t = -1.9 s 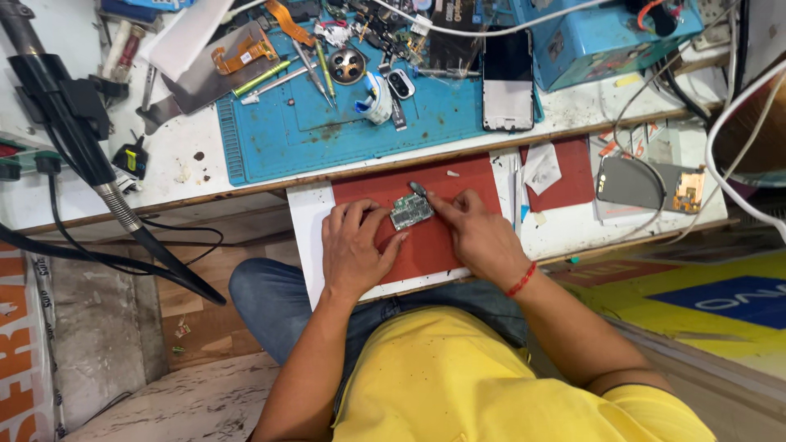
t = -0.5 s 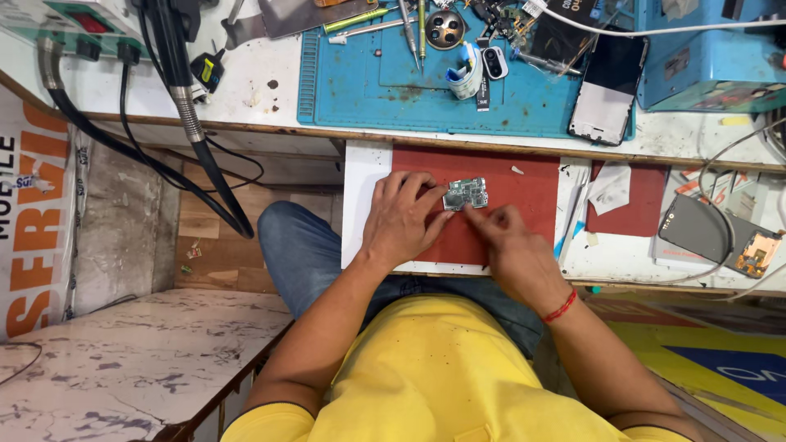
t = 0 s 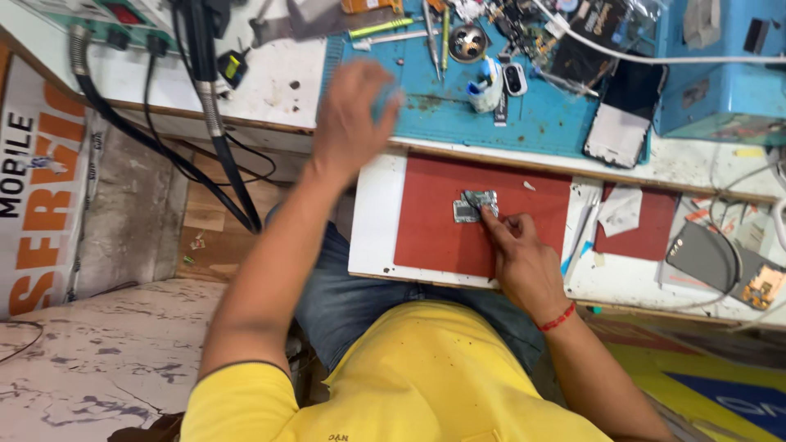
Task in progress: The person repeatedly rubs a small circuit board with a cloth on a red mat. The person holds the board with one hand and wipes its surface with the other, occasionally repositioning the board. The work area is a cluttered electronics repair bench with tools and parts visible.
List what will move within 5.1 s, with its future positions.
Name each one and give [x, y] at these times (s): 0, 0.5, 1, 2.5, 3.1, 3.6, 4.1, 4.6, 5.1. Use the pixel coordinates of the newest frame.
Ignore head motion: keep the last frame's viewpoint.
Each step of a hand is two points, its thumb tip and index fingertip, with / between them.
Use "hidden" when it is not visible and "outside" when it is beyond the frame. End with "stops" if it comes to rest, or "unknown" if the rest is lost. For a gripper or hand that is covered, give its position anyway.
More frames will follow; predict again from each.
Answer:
small green circuit board: [475, 206] [475, 206] [475, 206] [475, 206] [465, 202] stops
left hand: [398, 100]/[389, 85] outside [309, 17]/[301, 1] [422, 264]/[412, 230] [448, 222]/[442, 193] stops

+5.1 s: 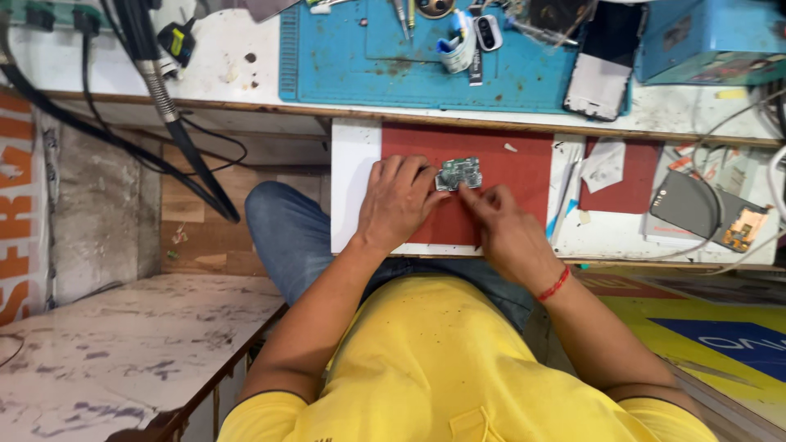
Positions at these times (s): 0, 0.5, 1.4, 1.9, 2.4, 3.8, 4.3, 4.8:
right hand: [493, 216]/[470, 177] [494, 218]/[467, 180] [492, 218]/[467, 182] [488, 225]/[468, 186] [481, 226]/[464, 185] [490, 223]/[464, 186] stops

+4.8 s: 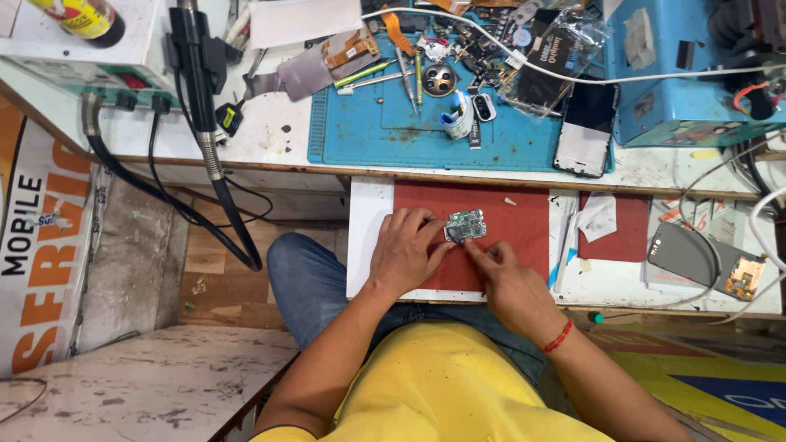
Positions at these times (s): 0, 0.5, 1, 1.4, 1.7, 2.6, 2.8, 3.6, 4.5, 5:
small grey cleaning brush: [457, 236] [457, 233] [482, 216] [458, 231] [455, 237] [479, 213] [491, 212] [455, 235] [465, 227] [460, 241]
right hand: [499, 272]/[476, 233] [496, 270]/[472, 233] [510, 260]/[495, 221] [496, 269]/[473, 232] [497, 270]/[472, 236] [510, 261]/[488, 223] [513, 264]/[494, 222] [487, 265]/[470, 233] [498, 273]/[473, 237] [498, 271]/[474, 240]

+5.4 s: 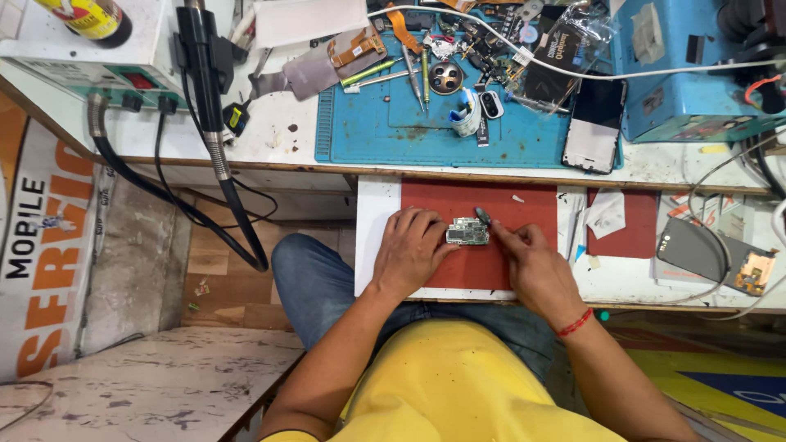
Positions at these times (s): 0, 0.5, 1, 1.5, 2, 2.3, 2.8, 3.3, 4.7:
small grey cleaning brush: [483, 216] [477, 219] [473, 223] [467, 232] [470, 235] [486, 216] [483, 216] [474, 228] [484, 212]

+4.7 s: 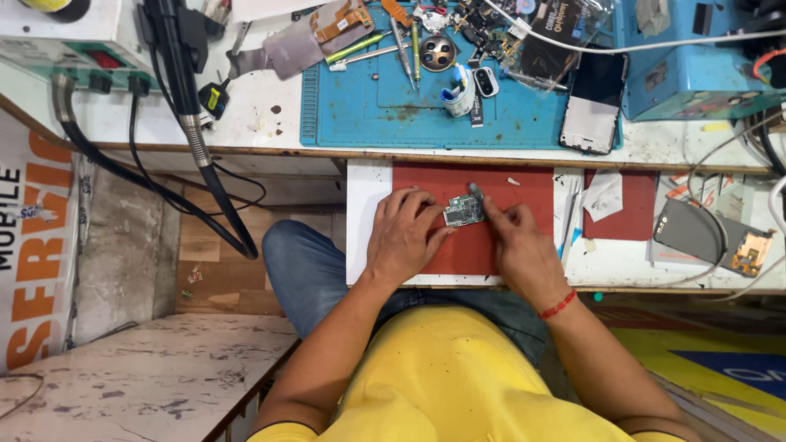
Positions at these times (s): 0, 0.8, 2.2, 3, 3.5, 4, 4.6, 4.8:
small grey cleaning brush: [475, 192] [461, 212] [467, 204] [460, 210] [460, 209] [460, 209] [457, 211] [458, 215]
grey phone display panel with orange flex cable: [317, 37] [317, 37] [317, 37] [317, 37] [317, 37] [317, 37] [322, 37] [297, 42]

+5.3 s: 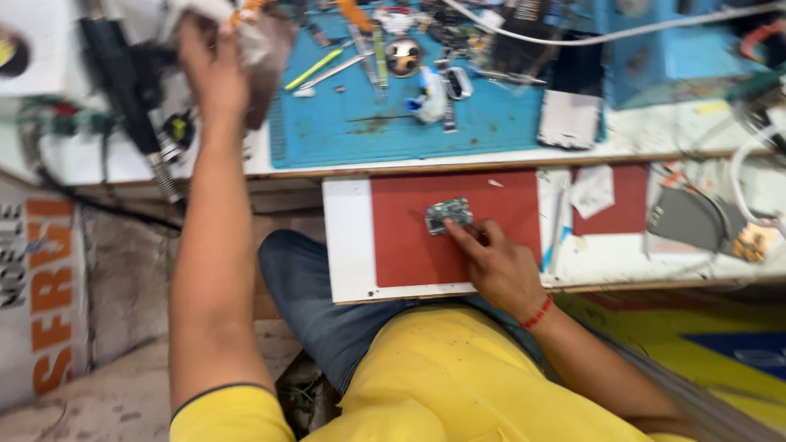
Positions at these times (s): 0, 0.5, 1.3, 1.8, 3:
small grey cleaning brush: [437, 216] [440, 205] [447, 206] [452, 203] [447, 209]
white translucent plastic tray: [206, 11] [281, 22] stops
left hand: [224, 13]/[207, 2] [441, 228]/[437, 190] [441, 229]/[432, 205] [437, 232]/[428, 207] [435, 232]/[424, 206]
right hand: [475, 252]/[449, 222] [468, 242]/[446, 212] [481, 251]/[458, 212] [484, 248]/[462, 207] [486, 245]/[465, 205]

